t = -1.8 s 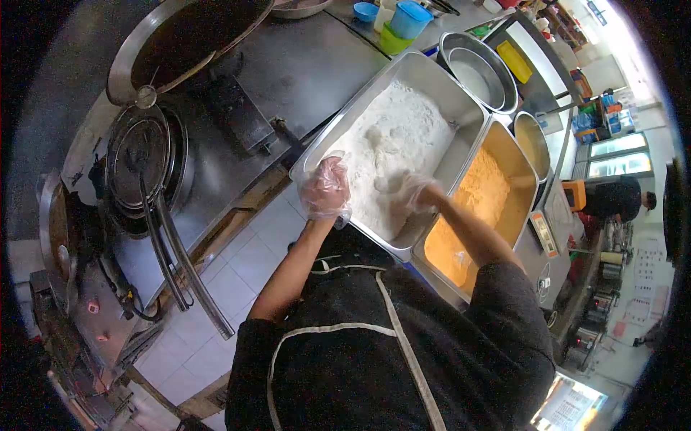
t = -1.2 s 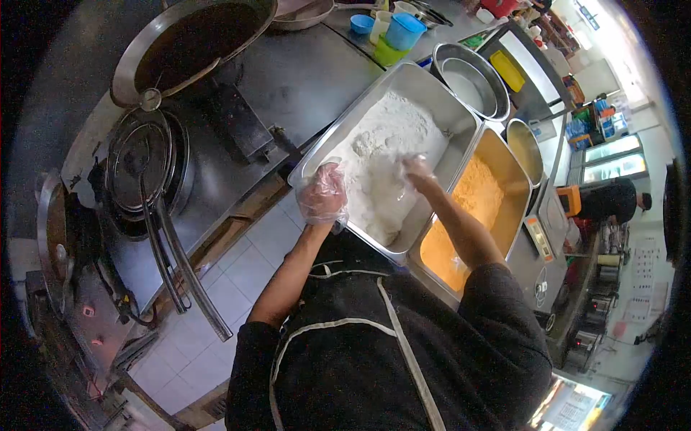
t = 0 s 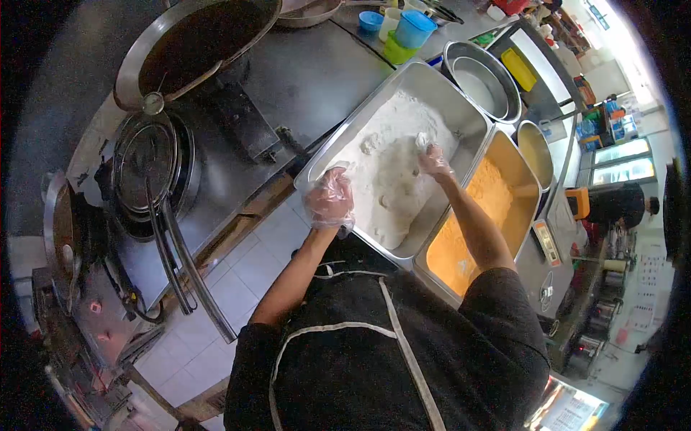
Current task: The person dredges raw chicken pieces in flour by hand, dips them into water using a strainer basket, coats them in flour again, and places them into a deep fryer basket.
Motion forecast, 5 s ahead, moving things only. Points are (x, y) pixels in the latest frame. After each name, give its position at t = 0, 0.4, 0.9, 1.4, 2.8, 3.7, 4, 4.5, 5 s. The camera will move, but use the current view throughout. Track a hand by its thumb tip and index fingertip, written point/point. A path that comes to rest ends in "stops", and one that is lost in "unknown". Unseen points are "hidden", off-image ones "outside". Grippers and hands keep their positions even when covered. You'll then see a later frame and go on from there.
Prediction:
bunch of raw chicken pieces: (423, 149) (375, 158) (384, 151) (381, 151) (398, 173) (414, 140) (399, 117) (400, 129) (401, 184)
right hand: (417, 154)/(426, 144) (363, 169)/(365, 142) (380, 164)/(381, 157) (370, 153)/(369, 141) (388, 174)/(395, 164) (411, 141)/(412, 137) (389, 121)/(397, 106) (396, 129)/(396, 125) (398, 178)/(401, 157)

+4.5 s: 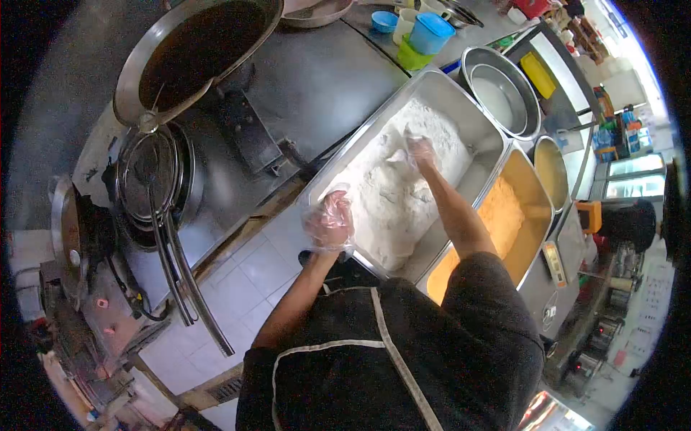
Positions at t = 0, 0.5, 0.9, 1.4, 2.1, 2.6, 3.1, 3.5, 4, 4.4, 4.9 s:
bunch of raw chicken pieces: (409, 147) (406, 209) (401, 175) (380, 212) (368, 183) (388, 205) (378, 179) (383, 165) (435, 165) (421, 170) (433, 173)
right hand: (407, 142)/(408, 136) (406, 195)/(410, 174) (397, 177)/(401, 158) (379, 217)/(387, 211) (373, 240)/(376, 232) (385, 212)/(380, 202) (354, 203)/(353, 203) (370, 170)/(382, 150) (435, 154)/(434, 151) (429, 164)/(434, 163) (434, 165)/(432, 164)

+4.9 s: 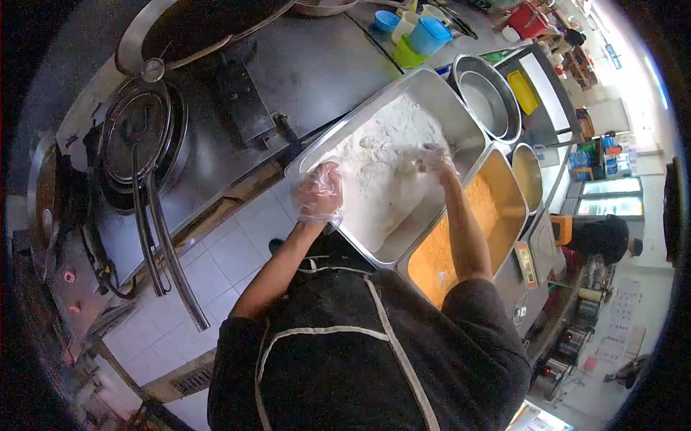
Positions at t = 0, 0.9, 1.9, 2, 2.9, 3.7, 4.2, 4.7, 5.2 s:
bunch of raw chicken pieces: (419, 159) (422, 150) (377, 146) (391, 145) (388, 160) (408, 155) (374, 164) (378, 146) (389, 157)
right hand: (418, 154)/(417, 154) (418, 151)/(424, 138) (377, 149)/(373, 136) (383, 144)/(379, 135) (383, 157)/(381, 147) (398, 152)/(392, 147) (364, 176)/(364, 169) (378, 152)/(388, 147) (379, 157)/(385, 153)

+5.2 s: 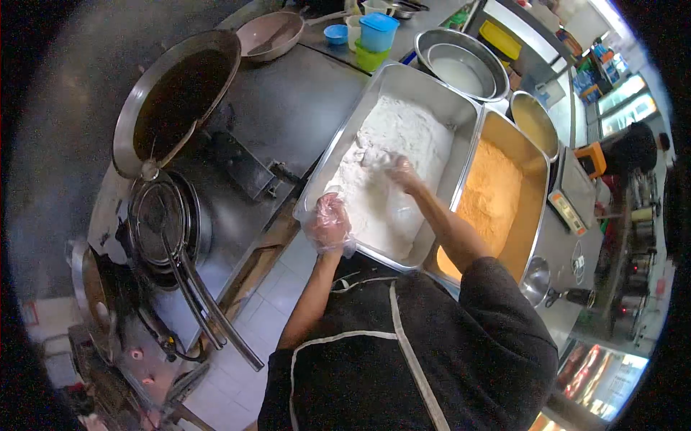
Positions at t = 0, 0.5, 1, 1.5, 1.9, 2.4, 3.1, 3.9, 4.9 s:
bunch of raw chicken pieces: (387, 164) (378, 151) (391, 166) (393, 171) (384, 174) (464, 63) (460, 79) stops
right hand: (378, 167)/(383, 160) (377, 153)/(379, 145) (388, 172)/(387, 159) (391, 175)/(391, 167) (382, 176)/(387, 171) (460, 61)/(456, 59) (384, 126)/(382, 123) (387, 138)/(393, 139) (483, 79)/(484, 81)

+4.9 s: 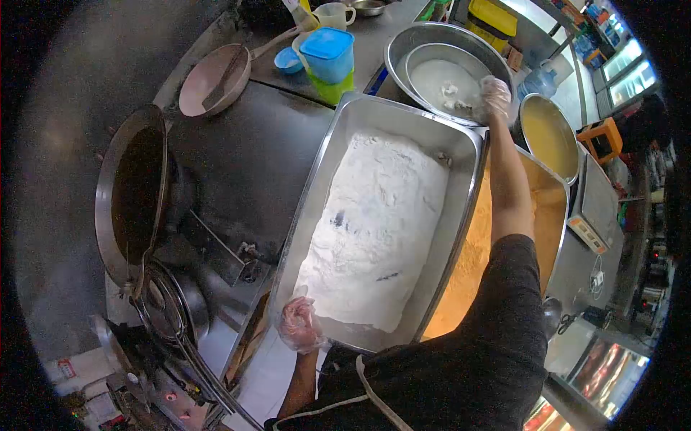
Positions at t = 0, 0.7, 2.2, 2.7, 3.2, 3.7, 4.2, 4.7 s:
round metal strainer basket: (450, 82) (451, 83) (457, 57) (459, 56) (457, 56) (462, 58) (464, 83) (497, 77)
bunch of raw chicken pieces: (456, 100) (454, 101) (457, 66) (452, 67) (444, 68) (442, 74) (443, 81) hidden
left hand: (304, 305)/(303, 300) (302, 308)/(296, 302) (306, 304)/(305, 302) (304, 304)/(302, 301) (309, 307)/(301, 302) (309, 304)/(298, 300) (306, 304)/(299, 299) (373, 275)/(327, 264)
right hand: (482, 86)/(484, 87) (448, 104)/(455, 100) (500, 76)/(501, 83) (504, 80)/(506, 85) (503, 81)/(503, 87) (507, 83)/(506, 88) (505, 79)/(506, 84) (503, 72)/(505, 76)

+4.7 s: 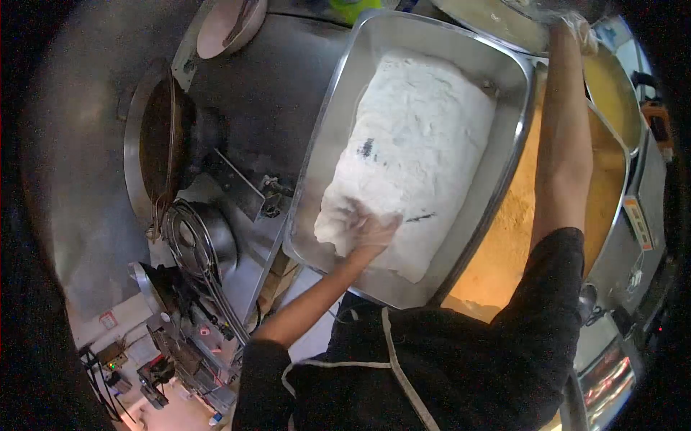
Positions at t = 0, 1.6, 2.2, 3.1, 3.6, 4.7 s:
round metal strainer basket: (551, 6) (440, 40) (356, 208) (491, 13) (497, 7) (497, 7)
bunch of raw chicken pieces: hidden (460, 69) (398, 187) (398, 187) (398, 187) (399, 169)
left hand: (401, 217)/(351, 199) (313, 219)/(291, 170) (250, 260)/(218, 243) (341, 240)/(333, 227) (372, 219)/(375, 216) (347, 188)/(346, 177)
right hand: (557, 1)/(560, 6) (589, 141)/(601, 128) (447, 274)/(455, 309) (521, 54)/(532, 57) (363, 243)/(361, 236) (406, 163)/(404, 151)

